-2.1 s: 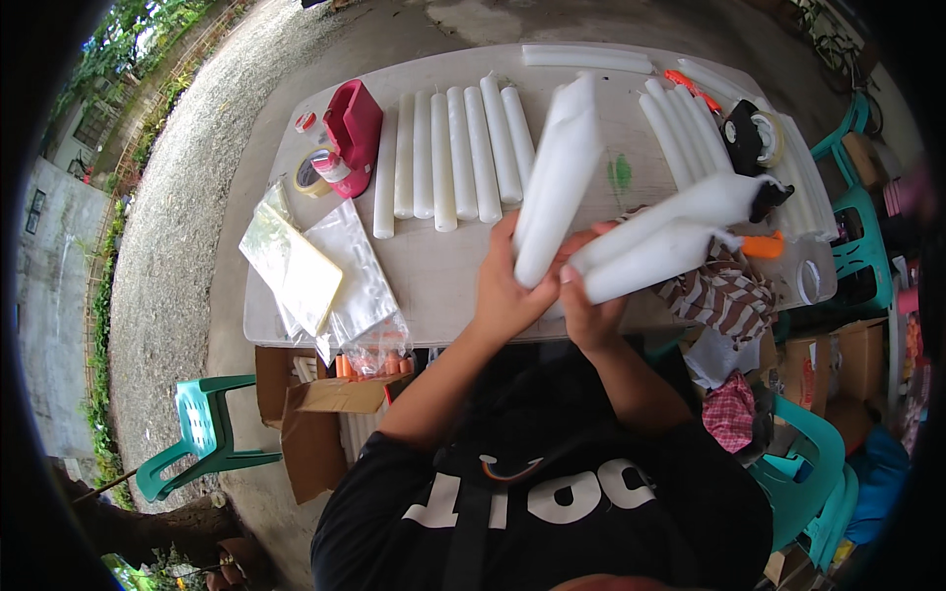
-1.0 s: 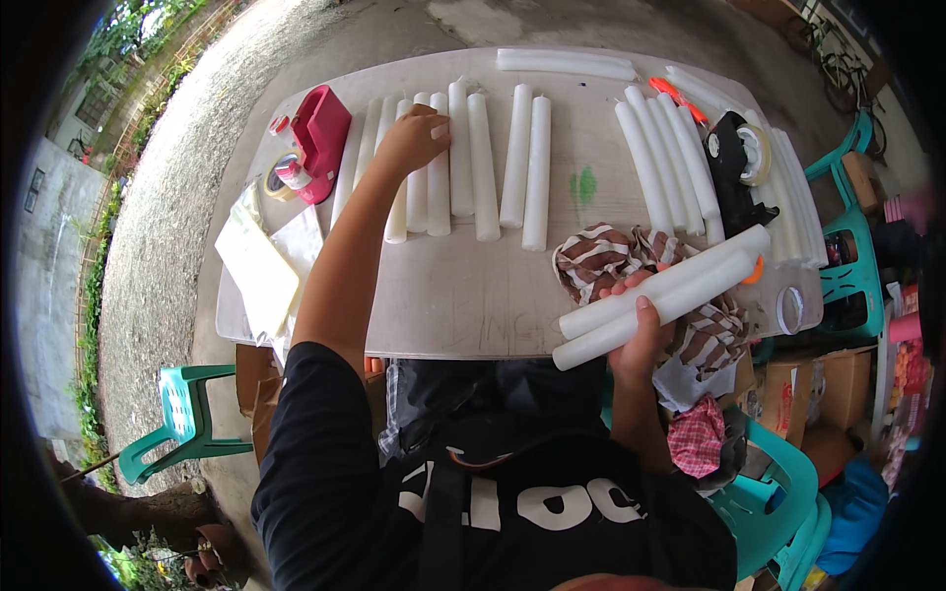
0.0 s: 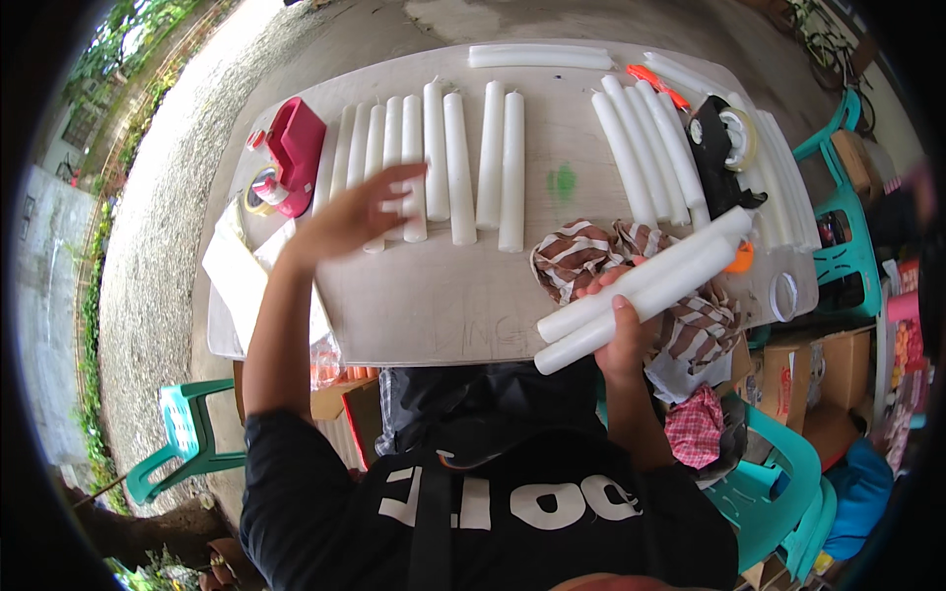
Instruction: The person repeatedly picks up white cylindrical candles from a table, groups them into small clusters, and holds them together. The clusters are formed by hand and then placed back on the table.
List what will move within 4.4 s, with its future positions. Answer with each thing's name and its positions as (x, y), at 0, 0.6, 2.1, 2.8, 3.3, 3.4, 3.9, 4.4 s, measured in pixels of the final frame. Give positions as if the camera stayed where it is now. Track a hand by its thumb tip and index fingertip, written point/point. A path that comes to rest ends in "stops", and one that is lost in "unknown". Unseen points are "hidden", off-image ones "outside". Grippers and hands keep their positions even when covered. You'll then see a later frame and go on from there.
bunch of white candles: (645, 290) (293, 297) (399, 294) (403, 307) (383, 285) (375, 274) (393, 321) (412, 316)
left hand: (410, 217)/(425, 163) (321, 296)/(282, 235) (403, 369)/(344, 250) (406, 403)/(363, 262) (406, 411)/(338, 246) (394, 389)/(336, 234) (427, 400)/(364, 284) (436, 384)/(384, 276)
right hand: (616, 298)/(636, 255) (603, 144)/(644, 114) (414, 383)/(440, 237) (407, 406)/(441, 238) (404, 380)/(425, 220) (396, 368)/(418, 210) (407, 372)/(416, 229) (409, 390)/(428, 268)

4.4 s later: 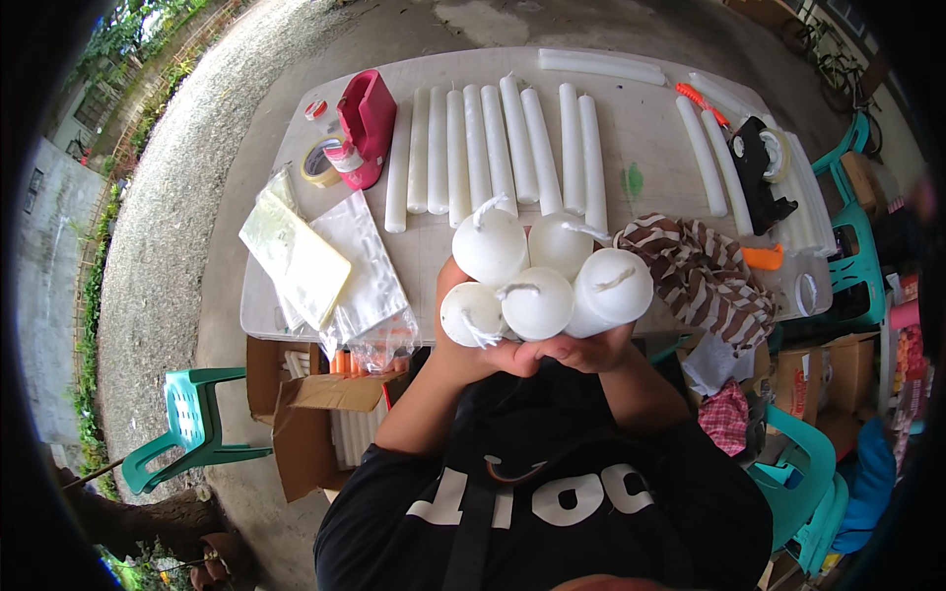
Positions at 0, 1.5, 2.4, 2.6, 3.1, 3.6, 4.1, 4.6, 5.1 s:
bunch of white candles: (541, 281) (483, 251) (521, 248) (524, 247) (554, 256) (557, 250) (549, 247) (560, 244) (494, 235)
left hand: (551, 352)/(506, 242) (528, 337)/(511, 219) (539, 313)/(460, 225) (533, 316)/(462, 211) (544, 338)/(511, 227) (551, 334)/(514, 231) (554, 308)/(499, 208) (552, 323)/(502, 189) (532, 302)/(502, 236)
right hand: (544, 352)/(561, 234) (556, 298)/(549, 254) (526, 328)/(540, 224) (526, 333)/(557, 211) (580, 330)/(571, 215) (578, 314)/(566, 221) (568, 327)/(559, 226) (531, 343)/(563, 194) (516, 311)/(545, 246)

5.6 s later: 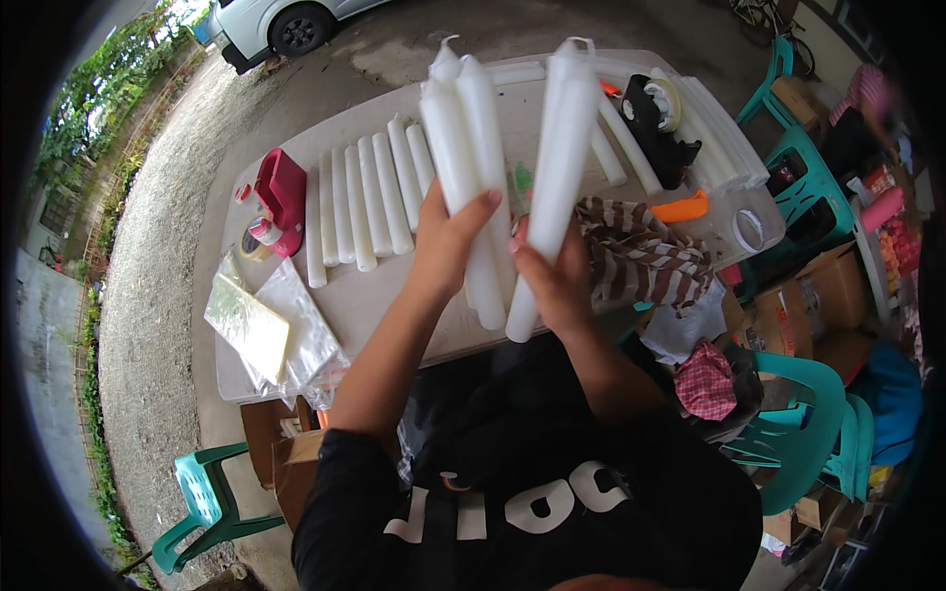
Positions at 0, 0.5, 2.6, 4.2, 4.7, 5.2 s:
bunch of white candles: (510, 185) (683, 230) (276, 347) (373, 287) (387, 272) (390, 272)
left hand: (491, 197)/(483, 177) (582, 133)/(539, 133) (283, 338)/(256, 305) (390, 349)/(351, 261) (395, 338)/(357, 256) (399, 340)/(355, 256)
right hand: (512, 245)/(528, 197) (652, 274)/(654, 233) (719, 140)/(744, 108) (395, 374)/(388, 243) (403, 348)/(393, 238) (404, 348)/(396, 239)

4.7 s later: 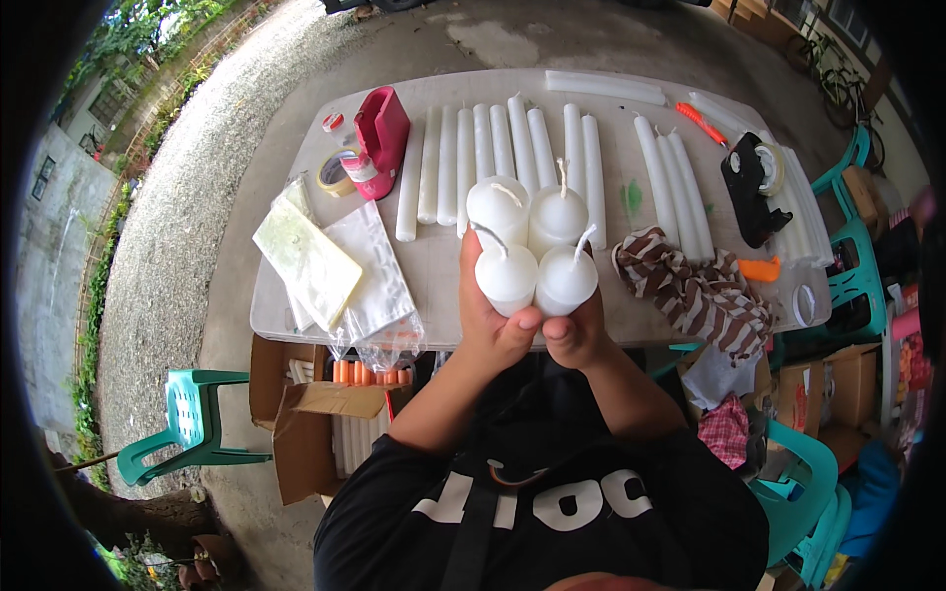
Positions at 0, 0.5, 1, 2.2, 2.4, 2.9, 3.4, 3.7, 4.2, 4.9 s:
bunch of white candles: (532, 248) (534, 249) (532, 246) (505, 247) (506, 256) (529, 259) (526, 267) (523, 270) (524, 275) (512, 272)
pair of white candles: (684, 195) (684, 195) (684, 195) (720, 153) (679, 190) (598, 255) (598, 261) (597, 270) (600, 270) (584, 281)
left hand: (532, 319)/(483, 220) (531, 322)/(479, 220) (541, 331)/(477, 218) (545, 317)/(518, 248) (546, 329)/(505, 240) (550, 336)/(494, 235) (545, 342)/(507, 247) (542, 346)/(509, 249) (542, 348)/(514, 252) unknown
right hand: (550, 332)/(539, 215) (550, 333)/(540, 218) (560, 332)/(538, 224) (709, 170)/(711, 134) (616, 273)/(627, 195) (602, 355)/(571, 212) (593, 348)/(573, 221) (560, 338)/(577, 223) (558, 333)/(579, 232) (529, 343)/(582, 239)

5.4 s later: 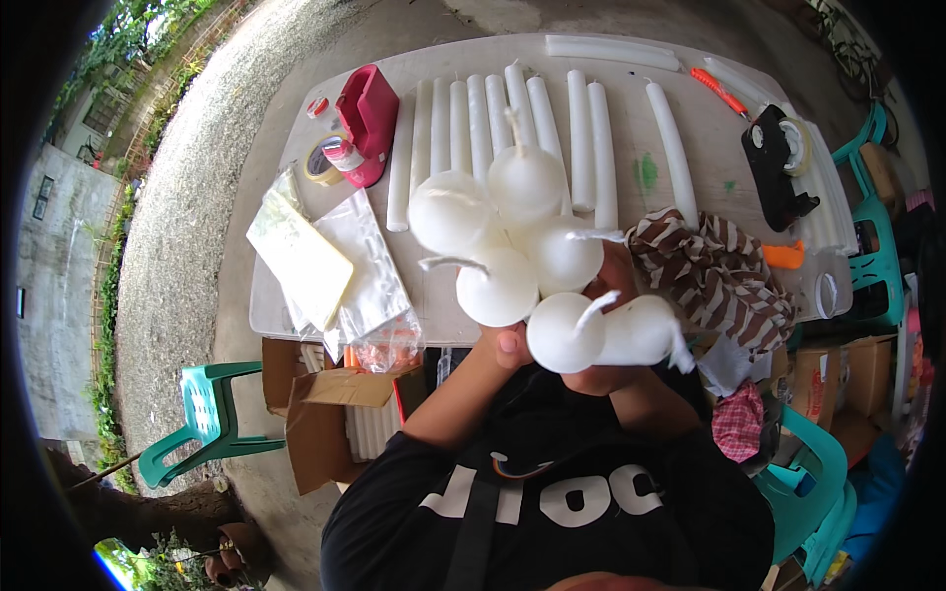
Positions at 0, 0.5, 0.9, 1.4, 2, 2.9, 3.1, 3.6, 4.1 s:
bunch of white candles: (525, 263) (519, 255) (524, 240) (512, 241) (488, 239) (465, 234) (446, 224) (490, 226) (489, 224)
pair of white candles: (599, 293) (578, 298) (575, 300) (594, 282) (570, 276) (574, 271) (717, 184) (734, 173) (746, 187)
white candle: (673, 151) (673, 151) (673, 151) (673, 151) (673, 151) (673, 151) (673, 151) (673, 151) (670, 98)
right hand: (539, 349)/(567, 245) (531, 351)/(561, 259) (535, 352)/(576, 256) (559, 342)/(585, 243) (545, 341)/(574, 240) (557, 307)/(588, 234) (707, 149)/(706, 116) (715, 135)/(729, 116) (644, 122)/(665, 73)

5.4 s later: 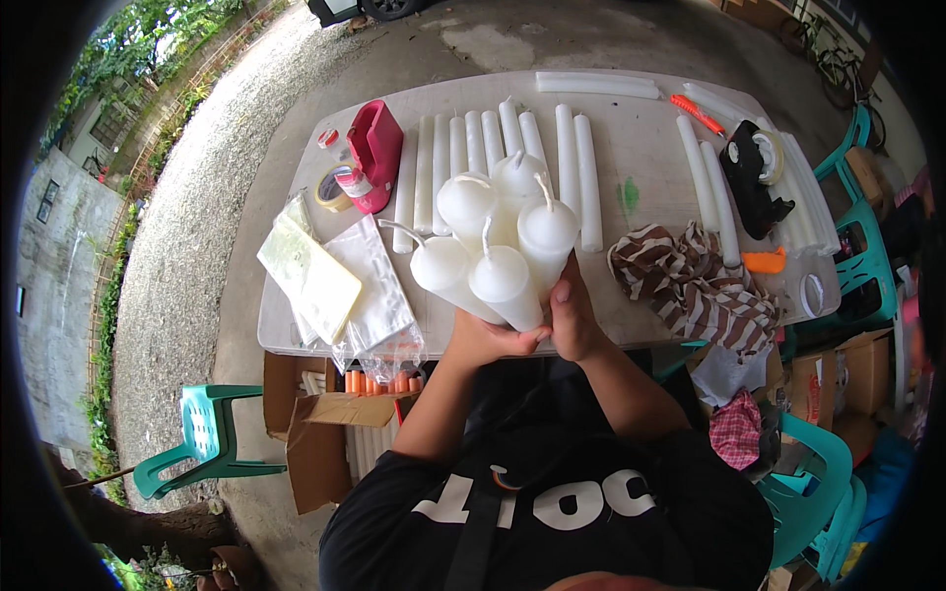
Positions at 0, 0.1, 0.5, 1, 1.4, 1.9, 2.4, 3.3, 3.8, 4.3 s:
bunch of white candles: (498, 244) (496, 244) (506, 248) (519, 240) (521, 246) (521, 245) (521, 243) (527, 242) (449, 257) (453, 263)
white candle: (519, 180) (517, 183) (510, 202) (531, 190) (532, 194) (533, 191) (533, 189) (539, 190) (594, 223) (601, 178)
left hand: (545, 334)/(515, 261) (544, 334)/(516, 262) (552, 326)/(514, 256) (553, 321)/(513, 258) (553, 321)/(517, 263) (555, 320)/(522, 267) (556, 316)/(523, 262) (552, 319)/(528, 259) (533, 315)/(500, 257) (531, 313)/(497, 257)
right hand: (557, 283)/(533, 214) (555, 287)/(533, 217) (556, 293)/(535, 227) (565, 288)/(537, 234) (571, 291)/(537, 235) (557, 296)/(548, 239) (550, 292)/(547, 234) (557, 292)/(547, 238) (566, 275)/(563, 236) (612, 148)/(627, 143)

